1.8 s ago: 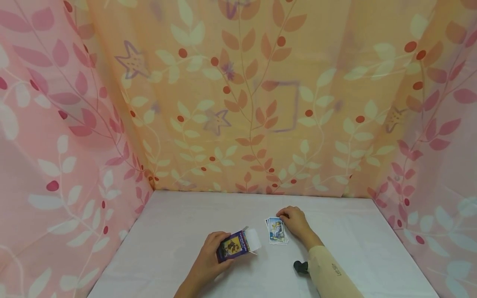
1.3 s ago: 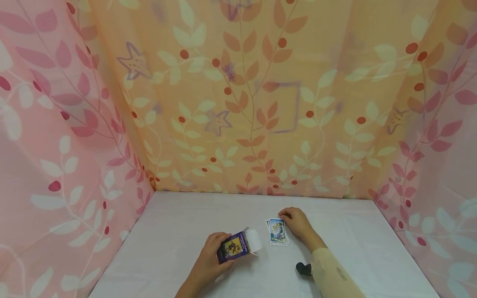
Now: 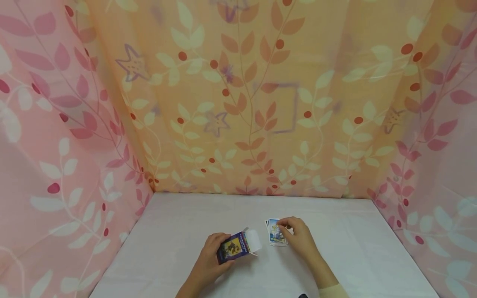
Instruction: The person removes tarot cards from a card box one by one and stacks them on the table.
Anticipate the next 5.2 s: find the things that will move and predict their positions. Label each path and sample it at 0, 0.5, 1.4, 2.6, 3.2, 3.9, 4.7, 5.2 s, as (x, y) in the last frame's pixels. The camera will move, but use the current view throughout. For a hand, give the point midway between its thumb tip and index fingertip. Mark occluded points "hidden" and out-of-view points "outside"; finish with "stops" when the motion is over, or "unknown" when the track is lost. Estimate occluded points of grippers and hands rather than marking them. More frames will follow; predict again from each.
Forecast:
right hand: (278, 228) (273, 234) (264, 241) (252, 251) (250, 252) (251, 252) (255, 249) (256, 246)

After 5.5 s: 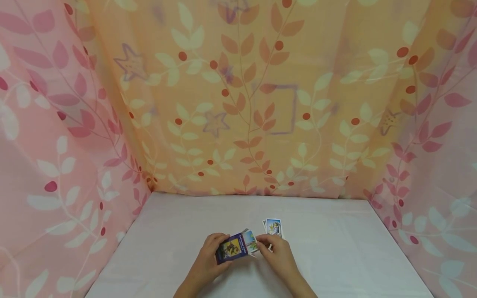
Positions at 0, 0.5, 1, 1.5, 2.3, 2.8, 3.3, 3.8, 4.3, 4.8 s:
tarot card with a red figure on green grass: (250, 242) (251, 240) (253, 238) (254, 237) (256, 235) (257, 234) (261, 233) (268, 229) (275, 225) (275, 223)
right hand: (255, 244) (259, 241) (263, 239) (265, 236) (270, 234) (272, 232) (276, 230) (284, 226) (289, 221) (287, 216)

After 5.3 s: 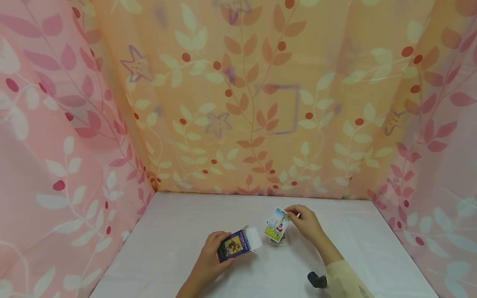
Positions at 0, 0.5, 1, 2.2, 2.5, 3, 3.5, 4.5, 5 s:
right hand: (286, 214) (284, 213) (283, 214) (280, 217) stops

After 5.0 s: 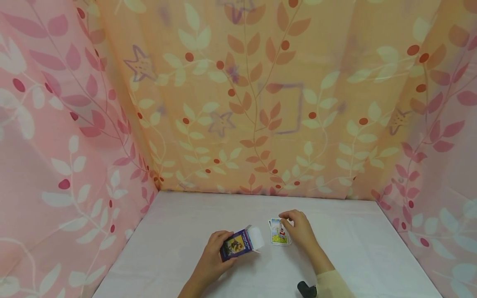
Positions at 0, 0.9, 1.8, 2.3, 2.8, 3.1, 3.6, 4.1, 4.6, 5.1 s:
right hand: (280, 220) (278, 231) (267, 237) (261, 242) (257, 247) (256, 248) (253, 248) (254, 249) (257, 247) (260, 245)

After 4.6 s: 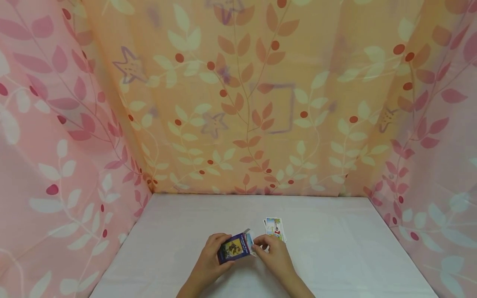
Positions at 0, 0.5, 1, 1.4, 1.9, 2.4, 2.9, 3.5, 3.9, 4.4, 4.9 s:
tarot card with printed text: (250, 241) (251, 241) (251, 240) (253, 238) (255, 237) (257, 235) (259, 234) (264, 231) (271, 228) (275, 223) (276, 223)
right hand: (251, 247) (254, 245) (257, 241) (261, 238) (265, 235) (269, 232) (273, 229) (278, 226) (284, 221) (286, 214) (284, 211)

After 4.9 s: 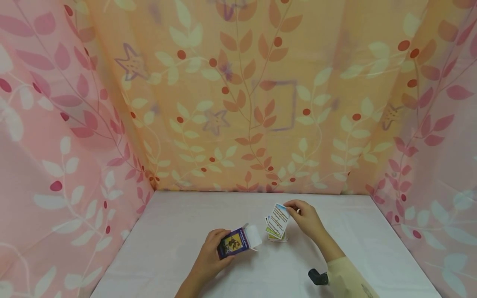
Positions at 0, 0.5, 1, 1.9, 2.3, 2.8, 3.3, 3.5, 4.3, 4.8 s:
right hand: (285, 209) (283, 208) (281, 210) (278, 212) stops

